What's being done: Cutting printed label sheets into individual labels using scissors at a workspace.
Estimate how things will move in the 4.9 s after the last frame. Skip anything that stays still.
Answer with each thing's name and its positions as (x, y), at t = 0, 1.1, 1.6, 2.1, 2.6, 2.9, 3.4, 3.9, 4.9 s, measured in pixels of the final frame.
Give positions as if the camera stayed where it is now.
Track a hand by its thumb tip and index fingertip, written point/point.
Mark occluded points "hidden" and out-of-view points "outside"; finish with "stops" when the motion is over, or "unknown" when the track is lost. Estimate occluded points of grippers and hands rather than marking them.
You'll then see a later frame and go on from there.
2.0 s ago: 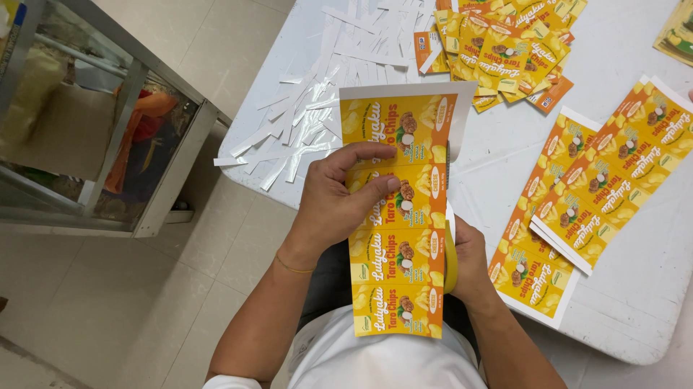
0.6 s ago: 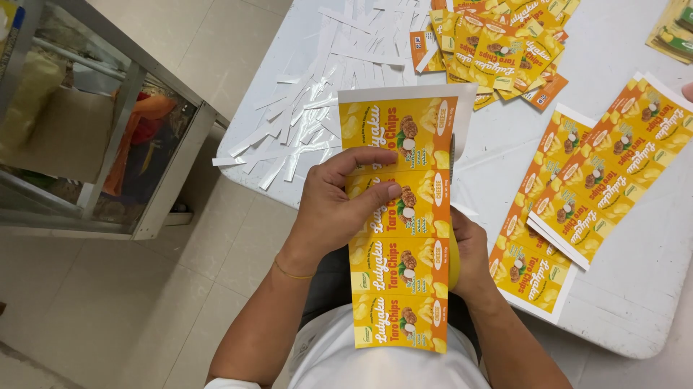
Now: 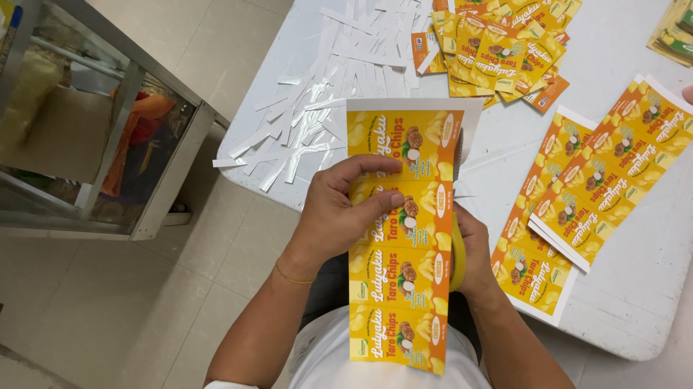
yellow-handled scissors: (456, 211) (460, 190) (460, 189) (454, 190) (457, 177) (474, 174) (466, 169) (433, 198) (422, 185)
yellow taro chips label sheet: (403, 232) (402, 239) (403, 238) (399, 236) (382, 197) (380, 189) (429, 121) (296, 105) (272, 119)
long white paper strip: hidden hidden hidden (460, 136) (417, 263) stops
left hand: (399, 198)/(397, 168) (399, 208)/(401, 177) (400, 208)/(402, 176) (397, 201)/(397, 170) (380, 167)/(340, 90) (381, 155)/(317, 74) (400, 272)/(387, 182) (249, 149)/(226, 139) (223, 169)/(217, 155)
right hand: (417, 245)/(422, 215) (412, 229)/(417, 194) (413, 225)/(420, 190) (410, 213)/(416, 191) (496, 181)/(422, 183) (449, 199)/(442, 179) (426, 159)/(433, 152) (449, 216)/(403, 190) (429, 226)/(395, 186)

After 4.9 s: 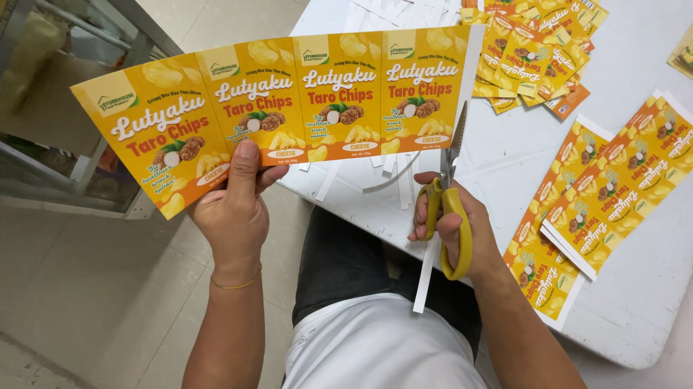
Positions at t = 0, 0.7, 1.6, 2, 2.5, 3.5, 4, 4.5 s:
yellow-handled scissors: (445, 182) (446, 182) (448, 185) (455, 185) (455, 188) (468, 187) (463, 188) (440, 165)
yellow taro chips label sheet: (298, 103) (300, 103) (303, 106) (312, 119) (317, 124) (321, 144) (318, 143) (277, 151)
short white paper strip: hidden hidden (466, 94) (474, 106) (474, 116) (478, 129) (472, 118) (438, 72)
left hand: (245, 150)/(237, 135) (247, 150)/(243, 134) (254, 152)/(242, 135) (262, 159)/(250, 140) (265, 164)/(256, 144) (271, 181)/(259, 156) (268, 184)/(255, 161) (231, 190)/(222, 171)
right hand: (455, 224)/(414, 181) (445, 223)/(416, 188) (438, 223)/(420, 193) (459, 222)/(420, 188) (451, 218)/(421, 188) (463, 216)/(432, 200) (447, 212)/(431, 203) (441, 169)/(418, 180)

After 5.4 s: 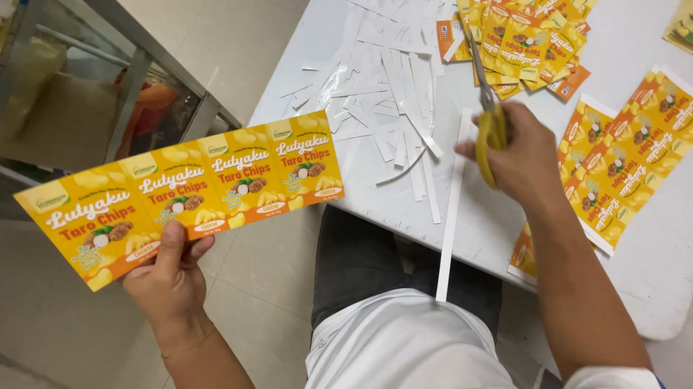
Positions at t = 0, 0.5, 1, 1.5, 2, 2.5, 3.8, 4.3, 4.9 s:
yellow-handled scissors: (488, 106) (471, 162) (399, 87) (495, 189) (593, 161) outside (526, 117) stops
yellow taro chips label sheet: (200, 189) (242, 171) (222, 204) (253, 192) (429, 141) (530, 110) (473, 31) stops
long white paper strip: (453, 205) (437, 197) (402, 70) (406, 90) hidden hidden hidden hidden hidden
left hand: (172, 224)/(153, 212) (210, 202)/(197, 187) (191, 237)/(173, 225) (225, 220)/(203, 205) (397, 171)/(375, 149) (504, 139)/(499, 146) (459, 70)/(451, 72) stops
right hand: (454, 147)/(483, 117) (458, 188)/(478, 165) (380, 116)/(411, 97) (466, 211)/(478, 193) (539, 183)/(561, 165) (624, 175)/(651, 162) (535, 143)/(490, 118) (540, 142)/(491, 117) (539, 139)/(489, 117)

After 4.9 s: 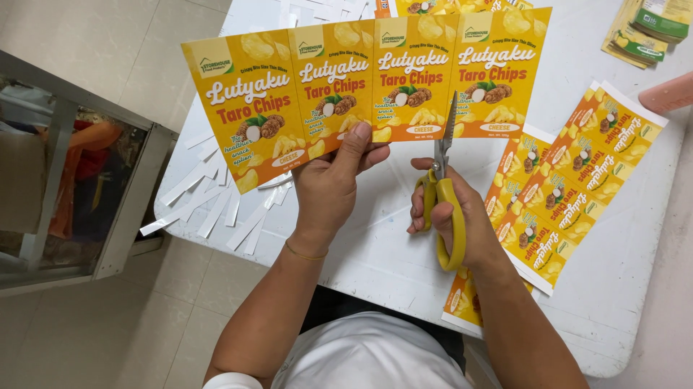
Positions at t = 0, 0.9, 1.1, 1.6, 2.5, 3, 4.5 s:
yellow-handled scissors: (440, 173) (440, 171) (441, 171) (441, 172) (451, 173) (456, 176) (455, 168)
yellow taro chips label sheet: (374, 83) (372, 84) (371, 86) (370, 88) (385, 111) (387, 119) (351, 128)
single yellow taro chips label: hidden hidden hidden (496, 74) (506, 107) (505, 119) (494, 108)
left hand: (359, 132)/(356, 124) (361, 131)/(360, 124) (361, 134)/(363, 129) (360, 135)/(360, 129) (370, 152)/(370, 147) (371, 159)/(373, 155) (377, 154)/(380, 156)
right hand: (442, 210)/(410, 165) (431, 208)/(413, 170) (431, 210)/(415, 173) (426, 212)/(415, 174) (441, 206)/(420, 182) (447, 203)/(424, 186) (434, 179)/(432, 187)

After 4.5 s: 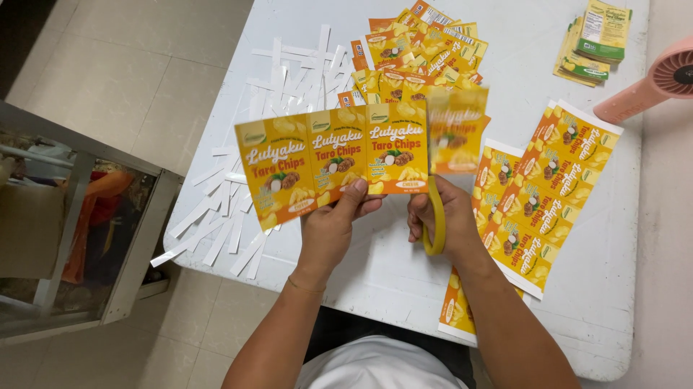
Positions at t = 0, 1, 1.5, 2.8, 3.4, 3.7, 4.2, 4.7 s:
yellow-handled scissors: (432, 184) (402, 202) (407, 195) (405, 194) (406, 194) (406, 194) (411, 194) (412, 193)
yellow taro chips label sheet: (337, 157) (333, 88) (372, 118) (366, 120) (367, 120) (366, 119) (379, 131) (378, 131)
single yellow taro chips label: (457, 130) hidden hidden hidden hidden hidden (446, 70) (446, 70)
left hand: (360, 177)/(365, 179) (340, 122)/(349, 130) (374, 150)/(387, 164) (370, 151)/(387, 163) (370, 152)/(387, 161) (371, 153)/(387, 161) (378, 167)/(393, 181) (379, 165)/(393, 176)
right hand: (413, 194)/(415, 204) (411, 229)/(377, 202) (412, 214)/(387, 219) (404, 220)/(383, 207) (399, 223)/(386, 208) (400, 225)/(387, 208) (412, 219)/(390, 213) (406, 223)/(390, 206)

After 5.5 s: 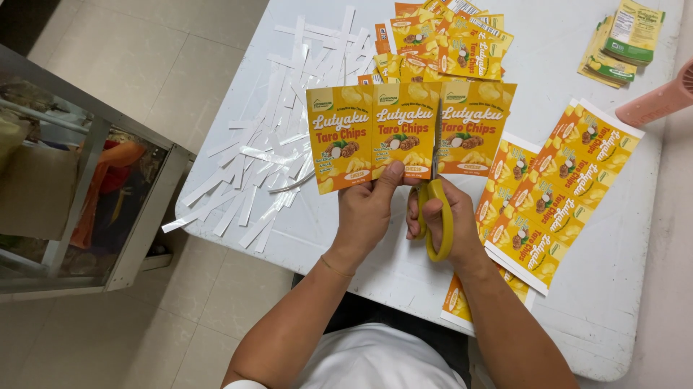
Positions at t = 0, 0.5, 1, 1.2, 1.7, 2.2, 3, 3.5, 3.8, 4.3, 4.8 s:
yellow-handled scissors: (432, 180) (435, 179) (435, 174) (433, 170) (455, 161) (413, 190) stops
yellow taro chips label sheet: (406, 132) (406, 137) (375, 143) (374, 144) (393, 157) (364, 70) (411, 102) stops
single yellow taro chips label: (473, 129) (471, 131) (460, 132) (453, 114) (453, 114) (453, 114) hidden hidden hidden hidden hidden
left hand: (399, 162)/(412, 176) (399, 166)/(411, 182) (403, 173)/(411, 188) (399, 165)/(408, 183) (381, 178)/(379, 181) (338, 112)/(343, 110) (380, 136)/(385, 138) stops
right hand: (431, 199)/(404, 189) (433, 199)/(408, 193) (427, 191)/(410, 195) (418, 184)/(412, 197) (420, 188)/(432, 182) (426, 221)/(387, 190) (418, 212)/(388, 205) (419, 214)/(393, 211) (419, 213)/(395, 211) (411, 216)/(390, 205) (408, 217)/(392, 202)

